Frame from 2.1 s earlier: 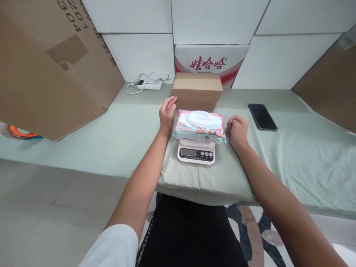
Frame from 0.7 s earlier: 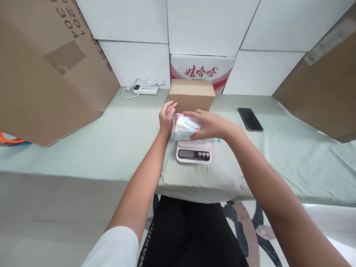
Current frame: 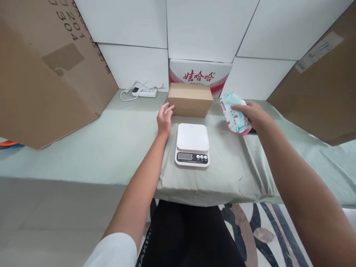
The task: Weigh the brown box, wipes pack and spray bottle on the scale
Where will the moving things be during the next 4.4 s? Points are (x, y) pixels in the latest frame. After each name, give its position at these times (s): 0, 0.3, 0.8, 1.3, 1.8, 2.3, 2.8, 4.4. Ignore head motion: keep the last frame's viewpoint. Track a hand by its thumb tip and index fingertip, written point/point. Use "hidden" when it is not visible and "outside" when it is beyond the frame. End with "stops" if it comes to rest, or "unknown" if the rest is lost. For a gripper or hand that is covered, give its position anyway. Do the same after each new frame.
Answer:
pink and teal wipes pack: (235, 113) (221, 113) (240, 114) stops
small brown cardboard box: (190, 99) (190, 99) (190, 99) (190, 100) (199, 93) (204, 122) (203, 124) (188, 99)
left hand: (171, 109)/(170, 104) (171, 108)/(170, 103) (168, 107)/(168, 102) (174, 108)/(171, 102) (170, 114)/(168, 101) (172, 148)/(167, 133) (170, 149)/(166, 134) (169, 108)/(163, 100)
right hand: (230, 109)/(237, 107) (216, 108)/(226, 104) (217, 113)/(216, 108) (205, 104)/(212, 94) (219, 114)/(231, 93) (226, 143)/(236, 123) (227, 144)/(234, 126) (209, 96)/(212, 89)

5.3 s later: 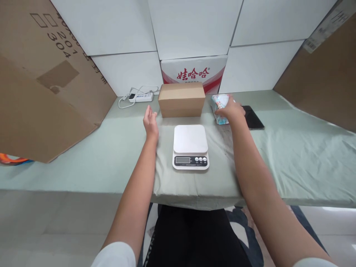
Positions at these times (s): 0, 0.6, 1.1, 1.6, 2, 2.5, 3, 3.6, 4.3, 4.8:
pink and teal wipes pack: (222, 108) (228, 98) (205, 116) (188, 132) (187, 133) (189, 133) stops
left hand: (155, 109)/(149, 103) (157, 109)/(151, 103) (159, 110)/(153, 103) (161, 111)/(155, 103) (162, 111)/(157, 103) (162, 111)/(157, 103) (162, 111)/(156, 103) (162, 111)/(157, 103) (159, 110)/(156, 101) (168, 139)/(172, 134)
right hand: (217, 115)/(230, 98) (232, 96)/(227, 93) (210, 121)/(203, 106) (200, 143)/(185, 122) (198, 144)/(182, 123) (193, 140)/(186, 122) (195, 135)/(189, 121) (215, 114)/(223, 123) (214, 110)/(215, 120) (210, 123)/(208, 123)

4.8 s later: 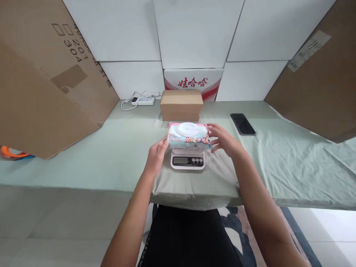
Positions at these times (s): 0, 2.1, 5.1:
pink and teal wipes pack: (189, 135) (224, 113) (224, 113)
small brown cardboard box: (181, 105) (184, 104) (192, 127)
left hand: (168, 140)/(171, 135) (165, 111)/(166, 107) (159, 150)/(158, 134)
right hand: (206, 127)/(204, 127) (198, 114)/(203, 104) (215, 143)/(222, 127)

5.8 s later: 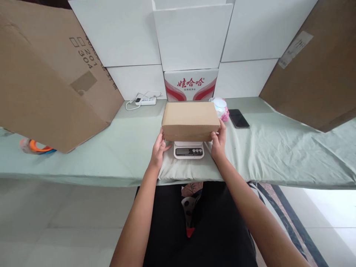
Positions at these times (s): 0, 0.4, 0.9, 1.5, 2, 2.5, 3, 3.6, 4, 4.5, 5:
small brown cardboard box: (191, 121) (191, 122) (191, 123) (192, 123) (192, 122) (192, 122) (192, 121) (191, 120) (191, 120) (191, 119) (186, 101)
left hand: (163, 140)/(162, 128) (164, 141)/(164, 129) (164, 141)/(164, 128) (166, 143)/(166, 130) (168, 143)/(165, 129) (168, 144)/(166, 130) (167, 143)/(165, 131) (171, 144)/(166, 133) (171, 144)/(166, 132) (171, 142)/(166, 132) (168, 116)/(164, 109)
right hand: (212, 132)/(217, 119) (212, 132)/(217, 119) (210, 133)/(217, 118) (210, 134)/(218, 118) (210, 132)/(217, 117) (210, 132)/(216, 118) (208, 134)/(215, 120) (206, 134)/(213, 123) (205, 133)/(213, 121) (207, 133)/(216, 119) (202, 113)/(210, 99)

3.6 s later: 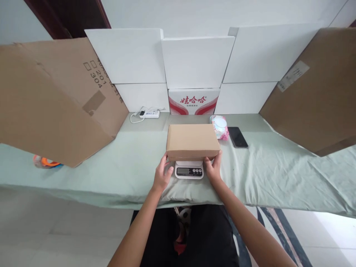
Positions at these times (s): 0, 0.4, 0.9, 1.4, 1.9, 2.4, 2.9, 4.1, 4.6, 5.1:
pink and teal wipes pack: (220, 127) (220, 127) (220, 127) (220, 127) (220, 127) (220, 127) (220, 127) (216, 138) (190, 148) (190, 149)
small brown cardboard box: (192, 142) (192, 142) (192, 142) (188, 123) (188, 123) (188, 123) (188, 122) (184, 125) stops
left hand: (172, 166)/(168, 153) (172, 166)/(168, 152) (173, 166)/(168, 152) (171, 139)/(167, 129) (173, 133)/(172, 125) (175, 133)/(173, 124) (170, 131)/(165, 124) (170, 131)/(167, 122) (173, 131)/(168, 122) unknown
right hand: (206, 157)/(213, 146) (205, 156)/(213, 144) (207, 157)/(216, 143) (203, 138)/(210, 124) (201, 132)/(205, 122) (201, 132)/(205, 121) (210, 132)/(226, 121) (219, 149)/(217, 135) (198, 160)/(193, 143) (203, 161)/(196, 137)

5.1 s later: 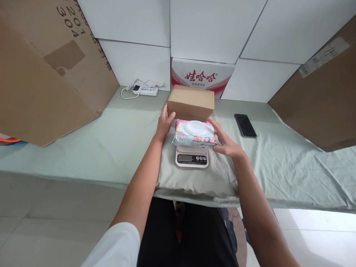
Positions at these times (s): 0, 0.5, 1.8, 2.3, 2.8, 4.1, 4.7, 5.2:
pink and teal wipes pack: (195, 133) (195, 133) (191, 133) (209, 129) hidden (240, 117) stops
small brown cardboard box: (191, 103) (192, 103) (193, 102) (193, 102) (193, 102) (202, 127) stops
right hand: (211, 148)/(205, 119) (218, 131)/(223, 112) (200, 146)/(190, 116) (215, 138)/(210, 130) unknown

